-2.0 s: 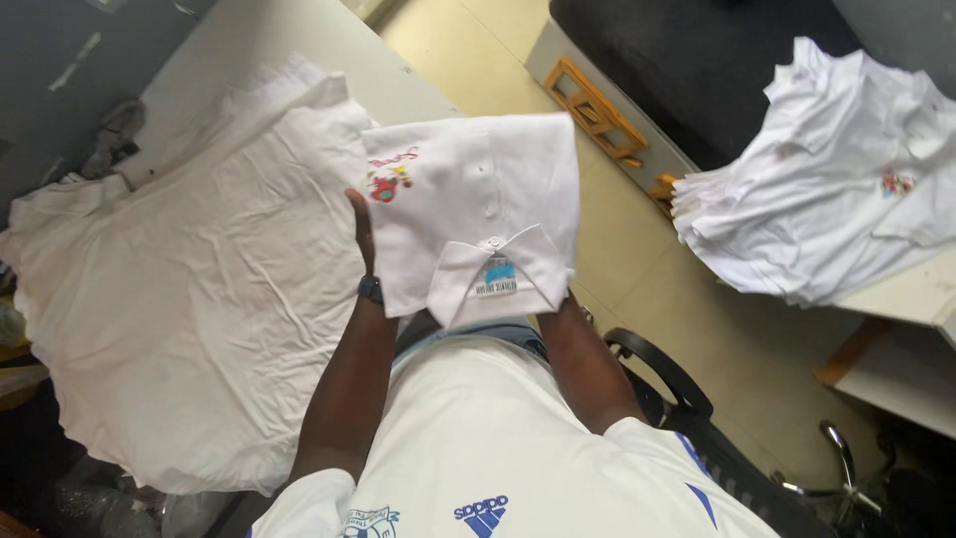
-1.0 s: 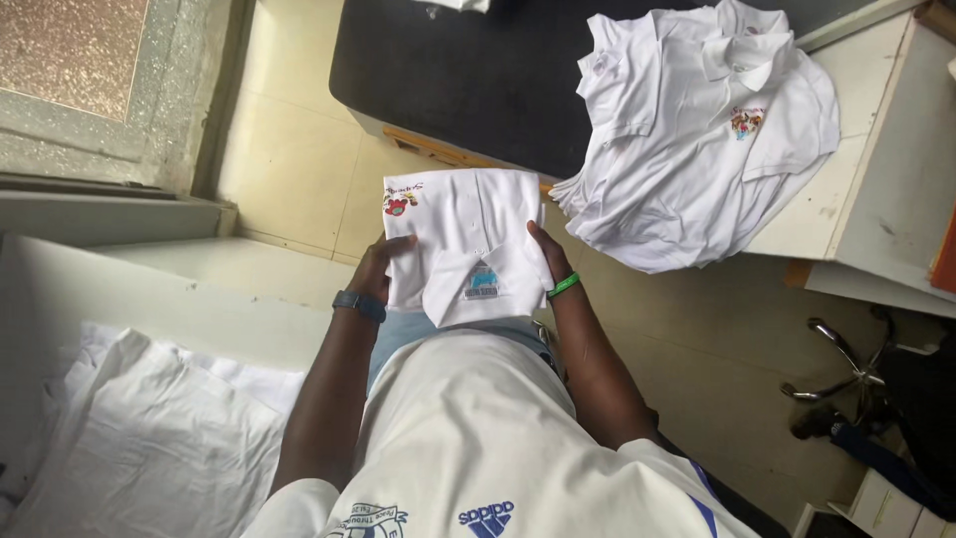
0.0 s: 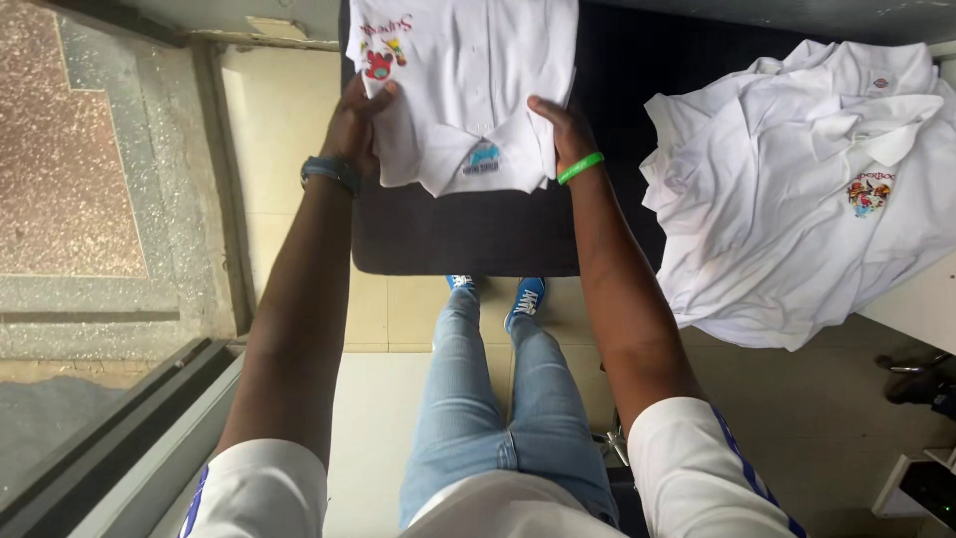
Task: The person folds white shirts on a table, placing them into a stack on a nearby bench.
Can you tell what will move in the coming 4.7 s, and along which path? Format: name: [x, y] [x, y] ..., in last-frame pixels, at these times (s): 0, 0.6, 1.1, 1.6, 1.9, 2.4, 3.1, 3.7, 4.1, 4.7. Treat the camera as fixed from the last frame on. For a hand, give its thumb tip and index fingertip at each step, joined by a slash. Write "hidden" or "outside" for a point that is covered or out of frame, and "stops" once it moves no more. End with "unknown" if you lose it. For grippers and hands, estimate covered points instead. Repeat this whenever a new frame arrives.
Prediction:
white polo shirt with cartoon print and blue label: [466, 87] [448, 54] [443, 52] [442, 85] [449, 70] [443, 97] stops
left hand: [397, 88]/[397, 67] [393, 44]/[387, 39] [390, 31]/[354, 15] [389, 87]/[359, 74] [466, 72]/[467, 26] [451, 66]/[448, 17] [417, 421]/[405, 416] outside/[509, 528] outside outside
right hand: [528, 102]/[525, 97] [510, 46]/[510, 44] [499, 39]/[494, 52] [487, 87]/[486, 96] [460, 52]/[478, 9] [447, 58]/[466, 10] [586, 353]/[584, 346] [559, 370]/[553, 349] [495, 530]/[484, 506] outside

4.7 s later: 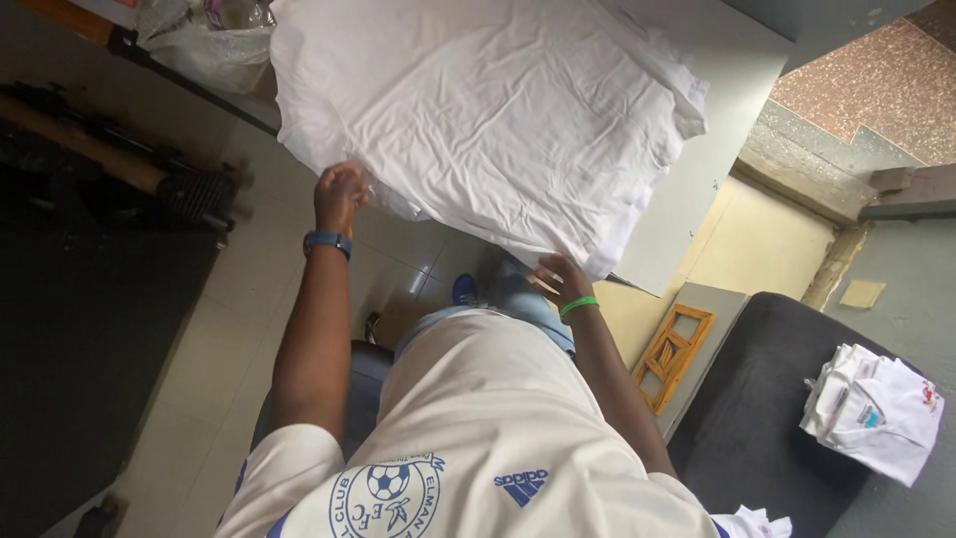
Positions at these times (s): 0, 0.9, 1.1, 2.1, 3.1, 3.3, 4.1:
white shirt with red lettering: [478, 120] [479, 78] [484, 74] outside [475, 118] [474, 86] outside
left hand: [361, 175]/[355, 170] [304, 59]/[282, 54] [289, 59]/[272, 66] outside [277, 137]/[275, 136] [262, 38]/[260, 45] outside
right hand: [547, 254]/[545, 256] [613, 274]/[617, 265] [608, 281]/[610, 276] [900, 160]/[911, 169] [603, 314]/[608, 309] [624, 289]/[640, 281] [838, 165]/[835, 197]

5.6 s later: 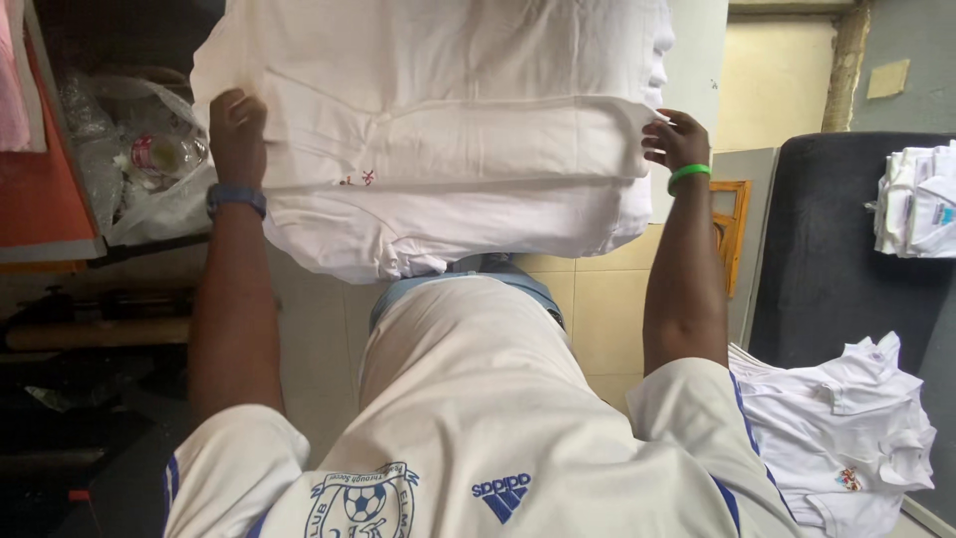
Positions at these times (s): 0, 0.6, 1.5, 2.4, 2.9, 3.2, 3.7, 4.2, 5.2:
white shirt with red lettering: [441, 82] [435, 87] [445, 102] [441, 117] [438, 119] [435, 120] [430, 113] [421, 120] [434, 123]
left hand: [255, 106]/[245, 97] [252, 184]/[244, 185] [225, 208]/[217, 217] [263, 231]/[262, 230] [251, 235]/[252, 227] [277, 239]/[276, 237] [279, 228]/[274, 227] [270, 240]/[262, 245] [318, 199]/[297, 200]
right hand: [648, 121]/[654, 110] [641, 162]/[644, 165] [683, 189]/[699, 181] [411, 215]/[401, 189] [379, 213]/[374, 204] [376, 134]/[378, 122] [387, 133]/[391, 111] [326, 115]/[338, 107] [360, 231]/[351, 209]

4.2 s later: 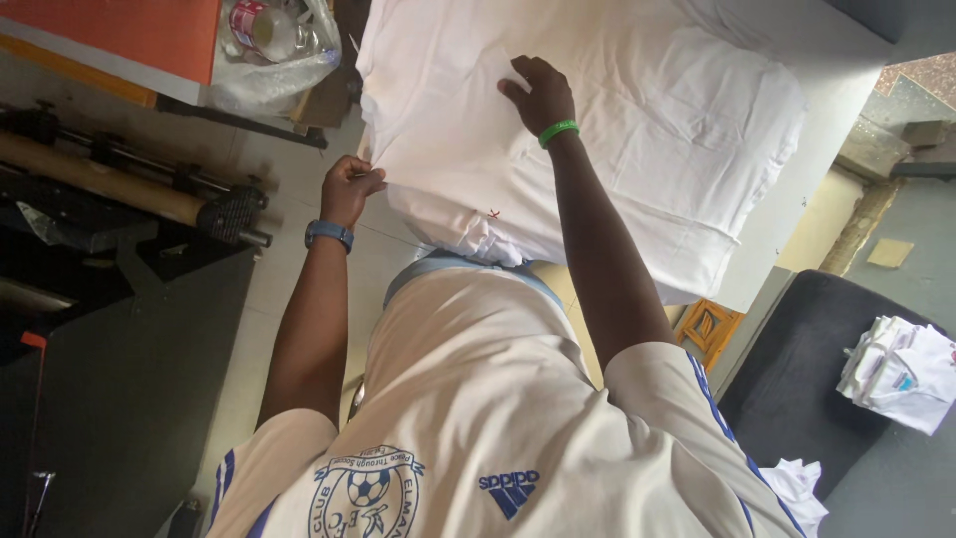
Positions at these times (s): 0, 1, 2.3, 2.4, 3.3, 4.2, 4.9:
white shirt with red lettering: [568, 127] [575, 134] [590, 128] [590, 128] [602, 130] [580, 171] [578, 170]
left hand: [381, 174]/[371, 175] [444, 156]/[425, 147] [445, 32]/[444, 17] [459, 3]/outside outside [471, 81]/[462, 71] [465, 96]/[460, 73]
right hand: [499, 84]/[511, 82] [473, 203]/[474, 180] [620, 194]/[620, 190] [658, 197]/[658, 196] [792, 104]/[799, 76] [753, 226]/[756, 224] [709, 203]/[714, 190]

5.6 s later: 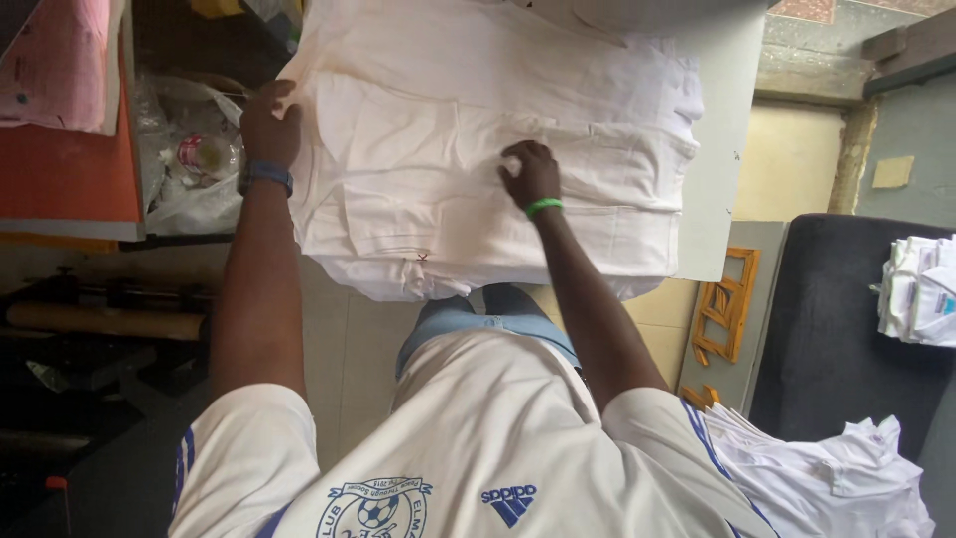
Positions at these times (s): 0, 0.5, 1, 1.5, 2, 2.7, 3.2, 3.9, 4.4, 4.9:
white shirt with red lettering: [485, 187] [486, 192] [492, 198] [487, 197] [488, 191] [483, 191] [463, 209] [458, 207] [467, 211] [465, 203]
left hand: [294, 102]/[290, 87] [302, 84]/[316, 65] [319, 74]/[316, 72] [296, 86]/[302, 79] [283, 99]/[273, 89] [293, 180]/[281, 173] [326, 219]/[337, 201] [306, 207]/[307, 232] [311, 216]/[316, 222] [274, 212]/[291, 214]
right hand: [503, 168]/[506, 153] [725, 170]/[722, 159] [700, 141]/[695, 140] [710, 140]/[709, 140] [710, 155]/[712, 142] [500, 184]/[492, 172] [274, 153]/[293, 129] [322, 130]/[332, 118] [322, 132]/[329, 116] [351, 97]/[350, 98]

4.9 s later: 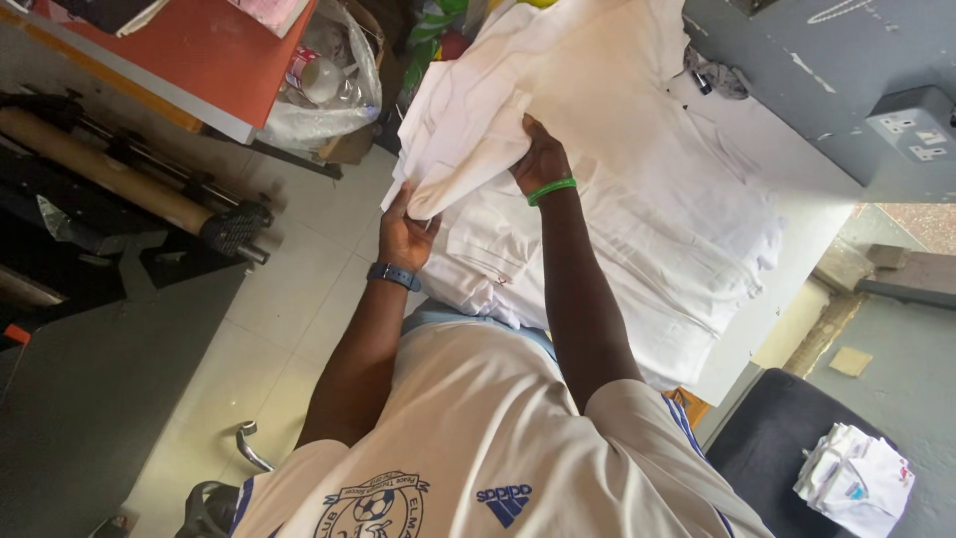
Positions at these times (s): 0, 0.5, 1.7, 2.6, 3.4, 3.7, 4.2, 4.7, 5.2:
white shirt with red lettering: [568, 254] [568, 255] [562, 255] [563, 252] [570, 239] [571, 239] [576, 239] [596, 253] [617, 259]
left hand: [401, 182]/[412, 189] [404, 193]/[398, 194] [405, 176]/[410, 181] [399, 173]/[399, 170] [400, 202]/[393, 183] [409, 232]/[389, 225] [607, 289]/[615, 278] [684, 343]/[694, 336] [706, 337]/[712, 328]
right hand: [523, 116]/[518, 114] [518, 108]/[518, 121] [480, 132]/[469, 115] [454, 106]/[446, 98] [670, 381]/[677, 380] [668, 386]/[671, 388] [705, 393]/[697, 385] [665, 361]/[677, 348] [690, 330]/[701, 315]

